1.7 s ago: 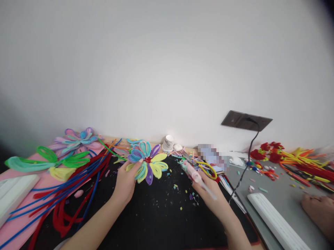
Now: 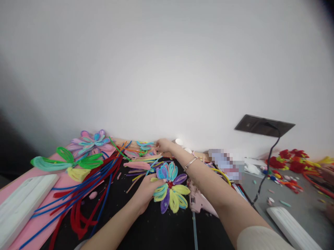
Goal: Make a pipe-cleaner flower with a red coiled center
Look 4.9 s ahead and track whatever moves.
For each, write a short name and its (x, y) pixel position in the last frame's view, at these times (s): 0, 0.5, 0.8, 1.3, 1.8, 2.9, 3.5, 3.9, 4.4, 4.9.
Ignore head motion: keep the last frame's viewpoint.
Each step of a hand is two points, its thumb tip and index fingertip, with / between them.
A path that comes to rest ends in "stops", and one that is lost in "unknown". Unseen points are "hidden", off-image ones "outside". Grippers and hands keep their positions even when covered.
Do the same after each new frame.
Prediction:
multicolored pipe-cleaner flower: (170, 186) (170, 186) (170, 185) (169, 182) (168, 179) (167, 178) (167, 178) (169, 180) (171, 183) (171, 185)
short pink pipe-cleaner piece: hidden (164, 145) (174, 146) (189, 165) (193, 170) (193, 168) (192, 169) (186, 174) (179, 178) (179, 178)
left hand: (169, 180)/(171, 178) (169, 179)/(170, 178) (168, 179)/(169, 176) (167, 177)/(168, 173) (167, 174)/(166, 170) (166, 172)/(164, 169) (165, 172)/(164, 168) (167, 174)/(167, 171) (170, 178)/(170, 171) (170, 179)/(170, 172)
right hand: (153, 149)/(154, 148) (164, 145)/(161, 147) (175, 149)/(171, 146) (188, 168)/(188, 168) (197, 172)/(192, 168) (197, 172)/(193, 168) (195, 173)/(191, 169) (191, 175)/(189, 175) (182, 178)/(179, 179) (182, 179)/(181, 183)

